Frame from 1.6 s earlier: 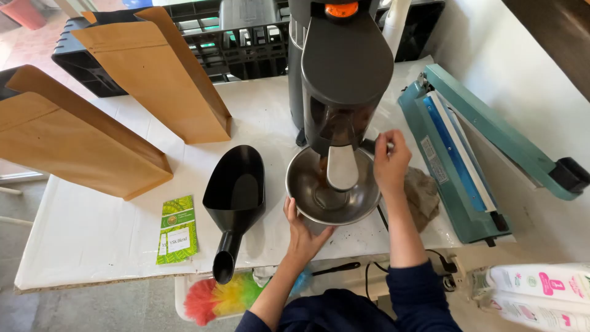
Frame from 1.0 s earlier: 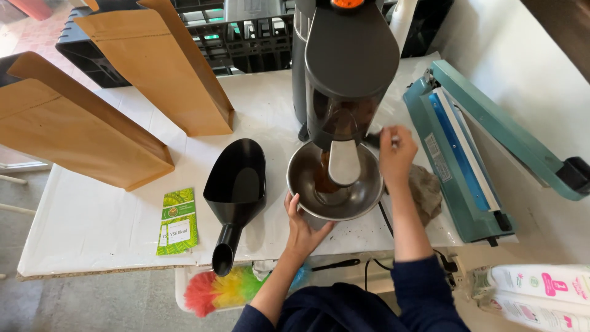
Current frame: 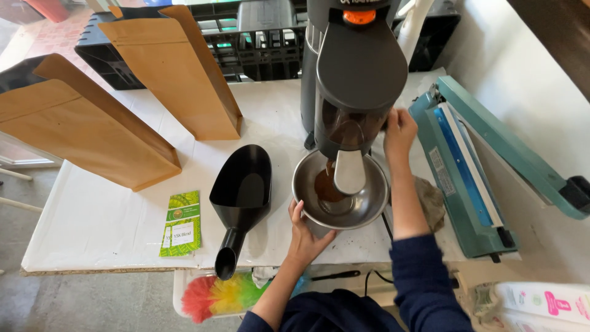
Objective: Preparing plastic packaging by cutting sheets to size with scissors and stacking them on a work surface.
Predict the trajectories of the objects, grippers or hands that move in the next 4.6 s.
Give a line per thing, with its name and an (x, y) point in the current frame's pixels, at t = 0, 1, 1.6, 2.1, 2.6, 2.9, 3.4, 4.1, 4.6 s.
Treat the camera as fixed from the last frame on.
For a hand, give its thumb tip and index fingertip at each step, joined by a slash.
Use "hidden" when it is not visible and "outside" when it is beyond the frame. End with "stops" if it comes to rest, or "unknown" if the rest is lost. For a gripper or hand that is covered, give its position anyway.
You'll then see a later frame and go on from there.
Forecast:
black grinder dosing lever: (383, 124) (380, 152) (378, 154) (382, 121) (381, 155) stops
left hand: (336, 230)/(300, 200) (337, 229)/(300, 199) (338, 229)/(300, 199) (338, 228)/(300, 198) (337, 228)/(300, 198) (336, 229)/(299, 199) (335, 226)/(298, 195) (270, 230)/(272, 216) (247, 215)/(253, 199)
right hand: (393, 110)/(387, 118) (396, 142)/(390, 148) (395, 147)/(391, 156) (392, 105)/(389, 112) (411, 165)/(395, 165) (404, 192)/(395, 200) (384, 199)/(388, 207) (269, 252)/(268, 250) (234, 240)/(253, 216)

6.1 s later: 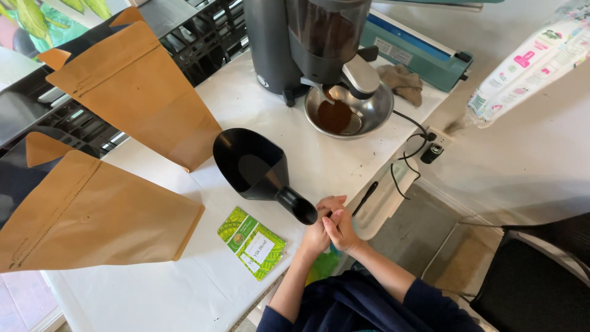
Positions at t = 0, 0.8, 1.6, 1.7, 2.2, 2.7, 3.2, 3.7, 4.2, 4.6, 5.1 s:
left hand: (343, 210)/(343, 211) (347, 213)/(346, 217) (347, 215)/(347, 218) (346, 215)/(347, 217) (349, 216)/(350, 215) (338, 251)/(338, 243) (316, 239)/(316, 240) (307, 231)/(305, 234) (312, 238)/(305, 227) (299, 238)/(307, 233) (300, 244)/(305, 239)
right hand: (324, 216)/(315, 206) (327, 216)/(320, 206) (327, 219)/(319, 209) (327, 220)/(319, 210) (330, 218)/(323, 210) (336, 245)/(331, 239) (317, 211)/(317, 207) (310, 202)/(310, 207) (338, 221)/(337, 232) (351, 224)/(347, 224) (376, 177)/(372, 183)

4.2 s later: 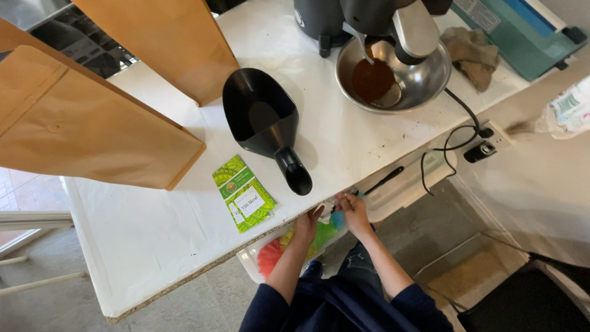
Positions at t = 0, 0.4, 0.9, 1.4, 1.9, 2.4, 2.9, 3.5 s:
stack of flat brown paper pouches: hidden hidden hidden hidden hidden hidden (381, 197) (411, 282)
plastic-wrapped pack of white pouches: hidden hidden hidden hidden (297, 215) (328, 206) (321, 214) (339, 211)
left hand: (308, 203)/(304, 190) (295, 199)/(305, 196) (295, 205)/(302, 202) (317, 183)/(318, 181) (327, 196)/(325, 201) (331, 208)/(330, 209) (333, 206)/(333, 205) (348, 231)/(349, 229)
right hand: (338, 194)/(334, 204) (351, 200)/(346, 199) (395, 159)/(390, 164) (373, 140)/(364, 145) (375, 132)/(368, 135) (366, 134)/(362, 134) (397, 189)/(395, 186) (430, 305)/(429, 299)

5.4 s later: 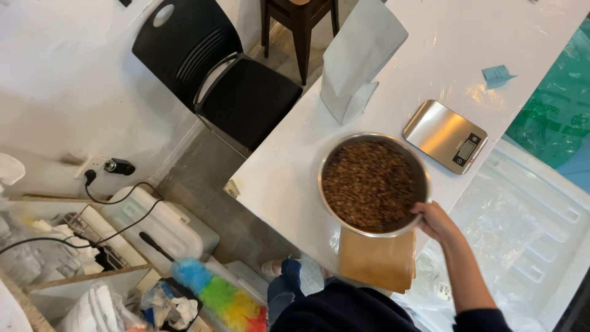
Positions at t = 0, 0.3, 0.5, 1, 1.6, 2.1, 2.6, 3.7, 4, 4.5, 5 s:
stack of flat brown paper pouches: (376, 260) (376, 260) (376, 260) (376, 260) (376, 260) (376, 260) (376, 260) (406, 202) (399, 198) stops
plastic-wrapped pack of white pouches: hidden hidden hidden outside outside (156, 306) (256, 236) (294, 203) (288, 199) stops
steel bowl of coffee beans: (373, 184) (421, 156) (452, 91) (440, 50) hidden hidden hidden (435, 58) stops
right hand: (406, 209)/(404, 203) (450, 194)/(445, 188) (464, 137)/(465, 124) (420, 85)/(428, 92) (233, 249)/(231, 249) (131, 315)/(143, 324) (188, 295)/(198, 282) (373, 241)/(368, 224) (371, 237)/(371, 219) (404, 230)/(371, 221) (430, 247)/(422, 242)

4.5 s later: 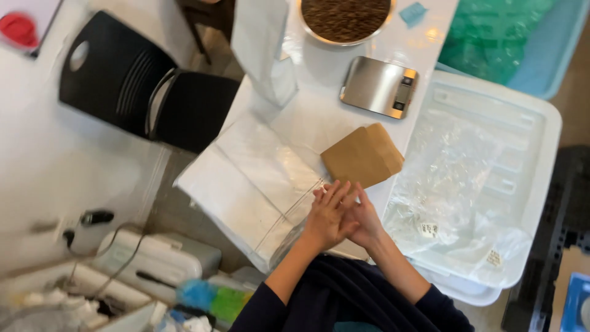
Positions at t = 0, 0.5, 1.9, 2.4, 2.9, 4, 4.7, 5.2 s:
red-handled scissors: hidden hidden outside outside outside (340, 232) (292, 228) (287, 234)
left hand: (361, 225)/(358, 194) (368, 200)/(371, 201) unknown
right hand: (358, 184)/(328, 185) (388, 191)/(381, 189) outside outside (497, 6)/(496, 12) (351, 244)/(356, 228) (299, 245)/(305, 221) (305, 237)/(303, 225)

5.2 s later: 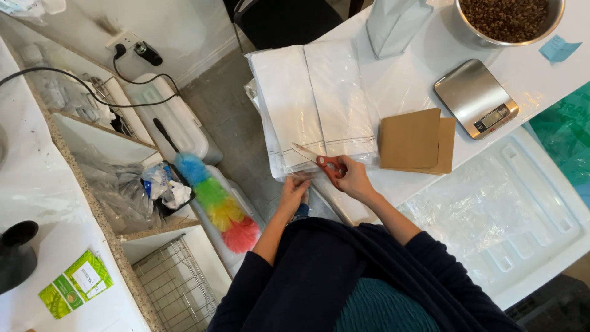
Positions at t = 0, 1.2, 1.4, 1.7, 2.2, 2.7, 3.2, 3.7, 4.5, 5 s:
red-handled scissors: (322, 161) (344, 150) (348, 147) (374, 184) (366, 185) (361, 182) (374, 201) (367, 197) (379, 195) (379, 195)
left hand: (311, 179)/(304, 180) (335, 182)/(334, 178) (331, 174)/(333, 172) (324, 169)/(332, 169) (323, 167)/(332, 169) (323, 167)/(332, 170) (322, 173)/(326, 175) (312, 187)/(309, 190) (316, 190)/(319, 184) (316, 190)/(320, 186)
right hand: (329, 178)/(334, 168) (347, 168)/(354, 161) (347, 166)/(357, 161) (372, 206)/(385, 195) (371, 207)/(391, 189) (379, 193)/(384, 181) (383, 219)/(394, 198) (386, 205)/(383, 190) (326, 190)/(326, 187) (322, 192)/(324, 192)

